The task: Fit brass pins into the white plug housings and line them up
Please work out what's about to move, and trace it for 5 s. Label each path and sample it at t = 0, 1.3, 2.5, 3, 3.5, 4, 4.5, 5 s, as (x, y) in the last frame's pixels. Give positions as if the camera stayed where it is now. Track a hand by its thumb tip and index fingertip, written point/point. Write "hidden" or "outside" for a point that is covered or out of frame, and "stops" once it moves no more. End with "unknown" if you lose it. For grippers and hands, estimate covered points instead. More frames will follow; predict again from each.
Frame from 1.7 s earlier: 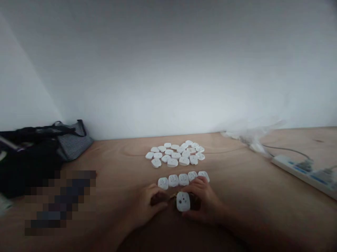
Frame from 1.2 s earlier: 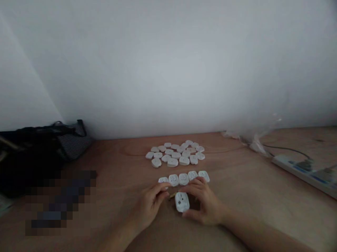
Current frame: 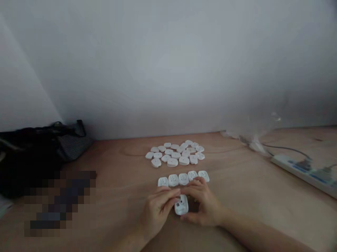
white plug housing: (181, 204) (182, 205) (180, 202) (179, 201) (179, 202) (181, 202) (173, 193) (153, 183)
brass pin: hidden hidden (190, 193) (184, 199) (183, 202) hidden hidden hidden
left hand: (177, 198)/(182, 192) (185, 222)/(184, 193) (183, 218)/(181, 192) (184, 216)/(181, 191) (185, 216)/(181, 194) (185, 217)/(181, 193) (175, 202)/(176, 184) (154, 190)/(155, 177)
right hand: (182, 222)/(177, 195) (183, 228)/(183, 193) (196, 192)/(195, 194) (189, 199)/(188, 203) (186, 204)/(186, 203) unknown

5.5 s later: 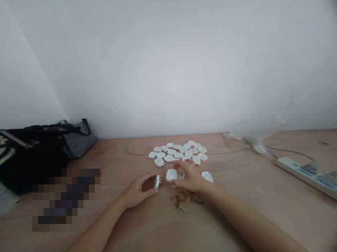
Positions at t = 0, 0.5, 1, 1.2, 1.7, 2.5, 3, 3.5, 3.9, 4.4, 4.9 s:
white plug housing: (172, 176) (194, 198) (192, 200) (191, 198) (189, 201) (191, 200) (194, 194) (192, 195) (191, 199) (189, 206) (189, 207)
brass pin: hidden hidden hidden (174, 195) (184, 201) (186, 200) hidden hidden hidden hidden hidden
brass pin: hidden hidden hidden hidden hidden hidden hidden hidden (176, 200) (184, 201) (187, 201)
left hand: (157, 189)/(159, 175) (160, 189)/(160, 178) (173, 196)/(175, 201) (171, 193)/(174, 196) (182, 203)/(184, 204) (181, 203)/(188, 195) (173, 195)/(181, 193) (174, 200)/(181, 196) (173, 197)/(177, 201) (182, 201)/(185, 199) (183, 201)/(186, 198)
right hand: (173, 183)/(171, 165) (197, 209)/(191, 186) (192, 214)/(188, 192) (190, 212)/(188, 193) (189, 216)/(185, 195) (189, 214)/(187, 194) (192, 205)/(192, 188) (192, 208)/(191, 190) (191, 214)/(189, 194) (188, 227)/(183, 198) (187, 228)/(183, 199)

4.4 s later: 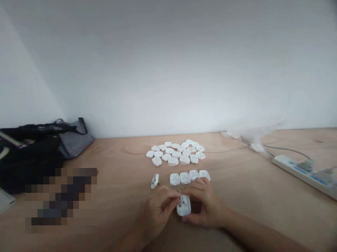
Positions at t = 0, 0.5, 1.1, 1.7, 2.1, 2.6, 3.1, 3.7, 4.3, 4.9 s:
white plug housing: (184, 205) (183, 206) (185, 206) (185, 205) (183, 205) (183, 206) (183, 206) (182, 204) (184, 204) (170, 181)
brass pin: hidden hidden hidden hidden hidden (190, 196) (186, 203) (184, 204) hidden hidden
left hand: (178, 200)/(181, 198) (179, 200)/(182, 197) (181, 203)/(186, 199) (187, 227)/(185, 194) (184, 221)/(184, 193) (183, 222)/(185, 194) (183, 221)/(184, 193) (184, 219)/(183, 194) (186, 222)/(184, 195) (159, 187)/(158, 167)
right hand: (183, 225)/(179, 197) (182, 226)/(179, 198) (183, 225)/(179, 196) (185, 227)/(181, 196) (190, 223)/(190, 198) (193, 197)/(193, 199) (189, 203)/(185, 203) (188, 207)/(184, 209) (184, 226)/(180, 194) (172, 190)/(171, 177)

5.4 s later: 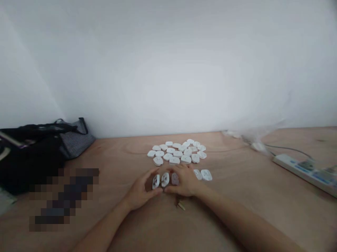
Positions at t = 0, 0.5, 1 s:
white plug housing: (175, 179) (179, 176) (188, 202)
left hand: (161, 187)/(160, 168) (176, 206)/(179, 205) (181, 209)/(182, 199)
right hand: (167, 191)/(167, 172) (177, 186)/(178, 172) (188, 219)/(183, 192)

